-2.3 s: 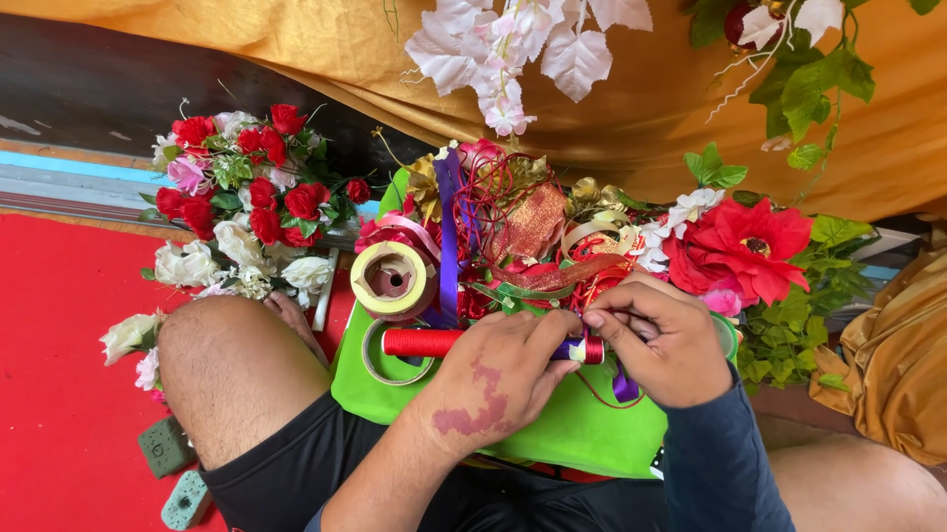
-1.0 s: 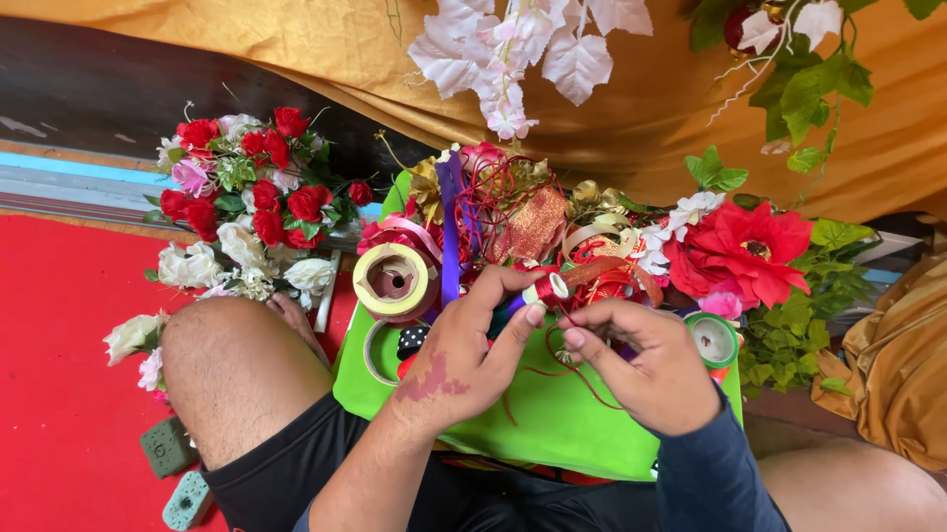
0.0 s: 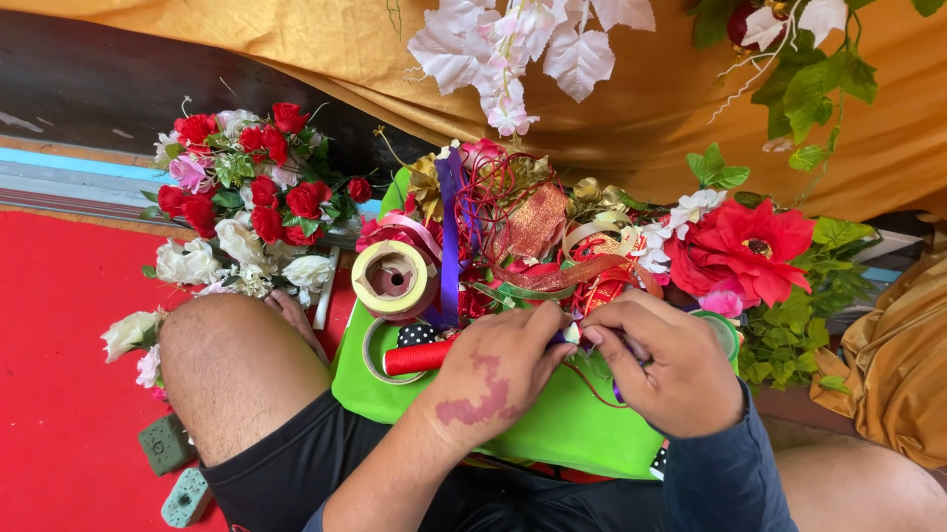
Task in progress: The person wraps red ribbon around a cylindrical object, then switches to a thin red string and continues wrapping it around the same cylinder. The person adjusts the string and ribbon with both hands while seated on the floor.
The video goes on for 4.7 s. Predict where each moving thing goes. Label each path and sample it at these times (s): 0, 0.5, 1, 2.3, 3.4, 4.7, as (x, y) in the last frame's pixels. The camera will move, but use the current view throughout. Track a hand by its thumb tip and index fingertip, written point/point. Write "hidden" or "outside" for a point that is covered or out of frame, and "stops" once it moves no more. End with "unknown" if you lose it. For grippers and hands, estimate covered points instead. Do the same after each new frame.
tube wrapped in red cord and purple-green ribbon: (485, 349) (497, 349) (479, 334) (490, 337) (490, 342) (488, 220)
thin red string: (586, 381) (590, 385) (580, 370) (588, 382) (584, 380) (573, 312)
left hand: (574, 348)/(552, 335) (585, 369)/(573, 324) (560, 336)/(538, 313) (569, 351)/(554, 319) (555, 347)/(547, 338) (543, 285)/(528, 274)
right hand: (592, 332)/(588, 334) (590, 315)/(591, 318) (574, 360)/(571, 359) (595, 327)/(574, 325) (583, 317)/(581, 316) (580, 301)/(579, 303)

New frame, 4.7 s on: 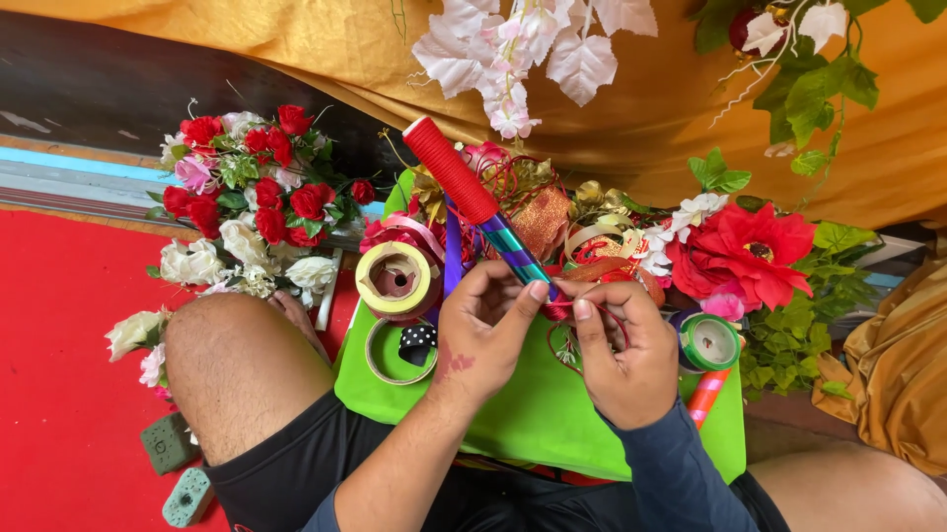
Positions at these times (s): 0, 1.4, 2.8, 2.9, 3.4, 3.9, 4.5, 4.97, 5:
tube wrapped in red cord and purple-green ribbon: (490, 222) (559, 222) (544, 223) (540, 220) (538, 220) (534, 217) (507, 231) (540, 221) (543, 222)
thin red string: (574, 313) (585, 378) (589, 380) (587, 379) (587, 380) (587, 378) (564, 323) (584, 376) (585, 376)
left hand: (544, 287)/(530, 276) (559, 304)/(567, 274) (542, 305)/(566, 281) (542, 303)/(565, 279) (546, 301)/(562, 273) (551, 304)/(558, 266) (546, 310)/(553, 275) (549, 315)/(549, 271) (552, 319)/(550, 271)
right hand: (581, 303)/(580, 305) (567, 323)/(565, 324) (574, 317)/(572, 320) (573, 313)/(574, 315) (575, 315)/(574, 316) (560, 318)/(566, 314) (557, 322)/(570, 326) (575, 307)/(580, 304) (576, 306)/(580, 303)

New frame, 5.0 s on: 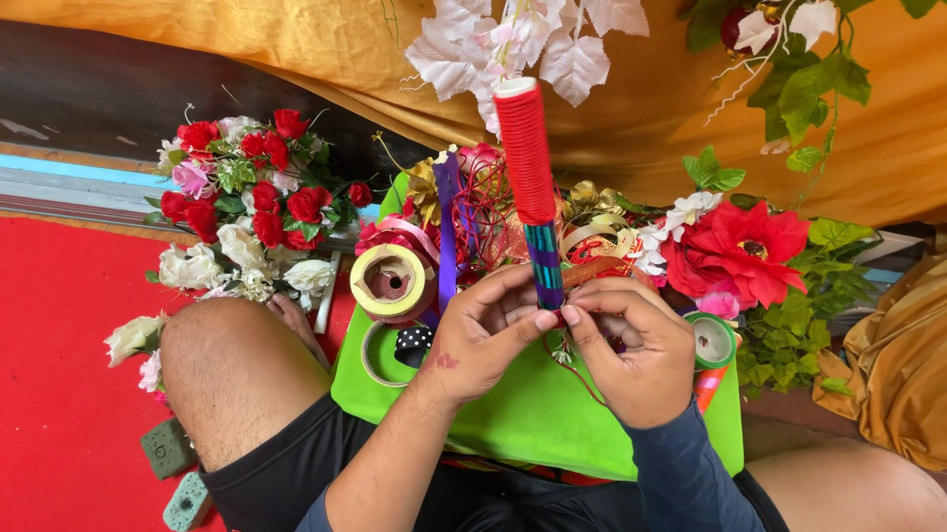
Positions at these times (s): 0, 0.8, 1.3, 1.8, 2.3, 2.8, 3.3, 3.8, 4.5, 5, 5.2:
tube wrapped in red cord and purple-green ribbon: (537, 222) (548, 217) (559, 240) (572, 252) (565, 245) (556, 243) (554, 243) (564, 254) (549, 246) stops
thin red string: (580, 375) (581, 378) (557, 335) (558, 337) (558, 337) (556, 339) (557, 338) (555, 341) (563, 347) (584, 382) (560, 344)
left hand: (547, 319)/(545, 271) (541, 314)/(546, 278) (532, 324)/(541, 292) (556, 326)/(561, 295) (546, 328)/(565, 298) (542, 332)/(557, 295) (543, 334)/(564, 297) (548, 342)/(571, 303) (545, 340)/(559, 294) (550, 339)/(560, 290) (552, 342)/(564, 295)
right hand: (571, 306)/(575, 302) (569, 314)/(566, 308) (565, 329)/(560, 326) (564, 339)/(565, 336) stops

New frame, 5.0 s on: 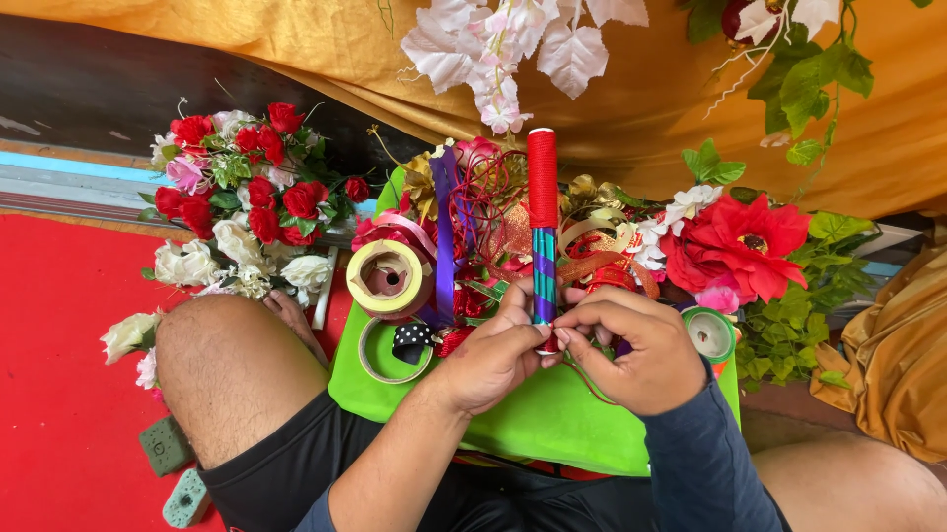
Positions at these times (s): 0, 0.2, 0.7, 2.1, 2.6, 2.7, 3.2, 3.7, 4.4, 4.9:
tube wrapped in red cord and purple-green ribbon: (543, 239) (548, 240) (544, 231) (513, 229) (516, 225) (520, 223) (538, 216) (550, 230) (554, 247) (560, 252)
thin red string: (583, 378) (558, 339) (561, 337) (550, 334) (551, 331) (552, 329) (584, 377) (585, 379) (561, 338) (564, 345)
left hand: (548, 335)/(559, 285) (551, 337)/(562, 290) (546, 329)/(554, 280) (531, 302)/(541, 273) (525, 289)/(546, 265) (526, 289)/(548, 265) (548, 314)/(552, 265) (548, 311)/(555, 275) (550, 315)/(554, 291) (561, 323)/(563, 287)

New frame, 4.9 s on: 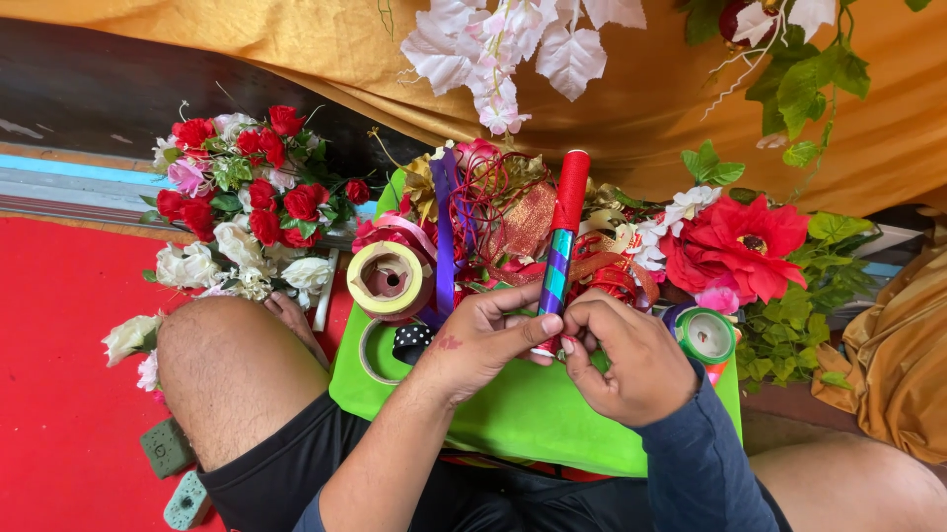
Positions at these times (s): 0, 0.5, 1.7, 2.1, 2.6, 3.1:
thin red string: (564, 344) (565, 346) (576, 366) (571, 361) (560, 345) (563, 349)

